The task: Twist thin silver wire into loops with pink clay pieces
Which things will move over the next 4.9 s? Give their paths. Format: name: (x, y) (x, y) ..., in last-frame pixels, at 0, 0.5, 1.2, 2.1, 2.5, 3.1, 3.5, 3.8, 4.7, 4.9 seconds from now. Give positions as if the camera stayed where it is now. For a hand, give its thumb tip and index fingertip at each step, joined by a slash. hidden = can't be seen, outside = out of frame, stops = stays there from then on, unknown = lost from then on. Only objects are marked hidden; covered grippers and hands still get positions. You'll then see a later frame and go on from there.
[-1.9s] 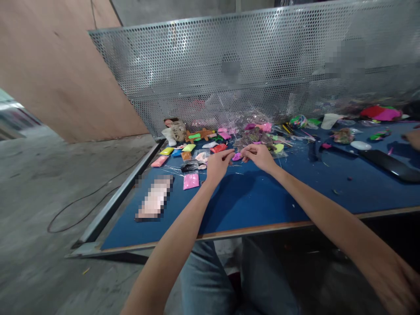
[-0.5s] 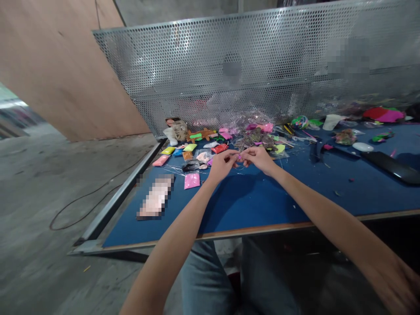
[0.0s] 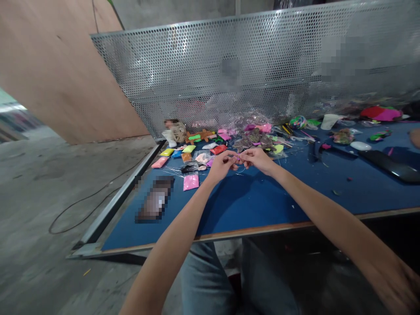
left hand: (239, 158)/(238, 157) (236, 159)/(238, 154) (235, 156)/(237, 157) (233, 161)/(239, 162) (236, 155)/(236, 150) (235, 152)/(234, 145) (234, 152)/(234, 148) (236, 155)/(236, 152) (242, 161)/(243, 161) (244, 162)/(243, 163)
right hand: (239, 157)/(240, 160) (241, 154)/(242, 157) (240, 155)/(241, 157) (245, 159)/(238, 149) (243, 156)/(240, 151) (244, 148)/(245, 149) (243, 149)/(243, 147) (241, 157)/(238, 145) (238, 155)/(243, 161) (240, 153)/(244, 161)

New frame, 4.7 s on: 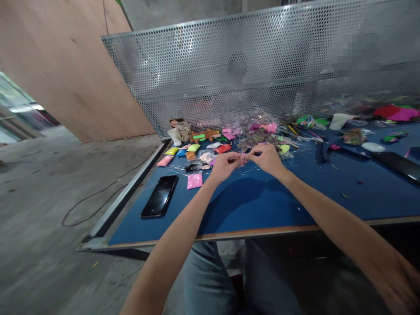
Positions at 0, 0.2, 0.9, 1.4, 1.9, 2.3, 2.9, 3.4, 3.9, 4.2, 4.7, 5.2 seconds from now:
left hand: (247, 160)/(247, 160) (248, 162)/(248, 162) (244, 161)/(245, 162) (246, 161)/(244, 164) (245, 162)/(243, 162) (244, 162)/(242, 159) (241, 163)/(243, 161) (241, 161)/(244, 158) (243, 159)/(243, 156) (243, 161)/(241, 153) (246, 168)/(245, 156) (241, 157)/(240, 155)
right hand: (243, 155)/(247, 161) (244, 152)/(248, 161) (247, 158)/(238, 157) (247, 160)/(239, 160) (246, 159)/(239, 159) (246, 160)/(238, 157) (245, 162)/(242, 163) (244, 159)/(241, 162) (245, 158)/(242, 162) (245, 155)/(243, 158) stops

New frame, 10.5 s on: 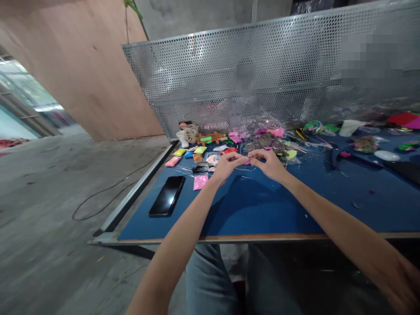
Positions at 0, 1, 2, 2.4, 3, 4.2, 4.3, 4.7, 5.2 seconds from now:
thin silver wire: (248, 157) (250, 152) (251, 147) (249, 150) (251, 152) (250, 150) (250, 150) (249, 153) (253, 148)
left hand: (248, 159)/(245, 162) (249, 159)/(250, 145) (253, 162)/(247, 150) (252, 161)/(249, 159) (249, 157)/(250, 152) (250, 164)/(250, 156) (250, 164)/(250, 156) (246, 154)/(243, 151) (246, 154)/(248, 149)
right hand: (248, 160)/(248, 161) (251, 158)/(252, 159) (254, 153)/(255, 155) (252, 156)/(253, 157) (252, 156)/(254, 159) (252, 154)/(253, 155) (253, 153)/(253, 154) (250, 156)/(250, 158) (254, 151)/(254, 154)

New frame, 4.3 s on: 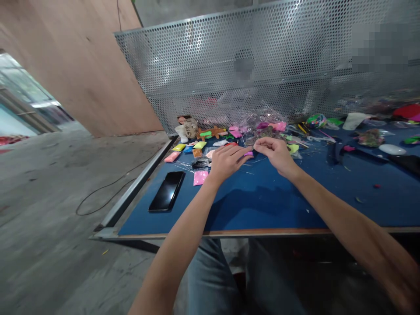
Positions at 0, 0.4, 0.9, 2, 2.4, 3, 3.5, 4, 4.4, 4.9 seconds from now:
left hand: (250, 158)/(250, 150) (246, 148)/(243, 145) (246, 148)/(249, 143) (250, 155)/(247, 148) (249, 154)/(244, 155) (248, 148)/(251, 145) (253, 153)/(252, 144) (251, 152)/(249, 152) (246, 146)/(250, 143) (249, 149)/(253, 153)

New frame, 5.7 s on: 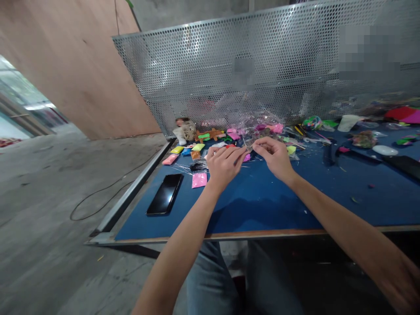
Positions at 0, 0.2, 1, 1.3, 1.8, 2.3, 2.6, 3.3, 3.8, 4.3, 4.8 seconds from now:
thin silver wire: (250, 144) (251, 145) (250, 151) (249, 147) (247, 147) (255, 150) (249, 151) (246, 182) (243, 186) (242, 194) (242, 195)
left hand: (249, 156)/(248, 150) (248, 152)/(249, 151) (253, 160)/(254, 158) (243, 149)/(247, 147) (238, 147)/(239, 145) (250, 158)/(253, 156) (243, 154)/(242, 151) (242, 174)/(245, 181) (241, 206)/(243, 179) (242, 212)/(245, 183) (239, 210)/(244, 182)
right hand: (254, 146)/(253, 149) (255, 146)/(254, 148) (254, 152)/(252, 152) (258, 147)/(256, 136) (257, 147)/(252, 146) (254, 145)/(254, 147) (250, 149)/(251, 150) (245, 168)/(246, 170) (254, 184)/(251, 183) (250, 189)/(246, 192) (252, 192)/(247, 194)

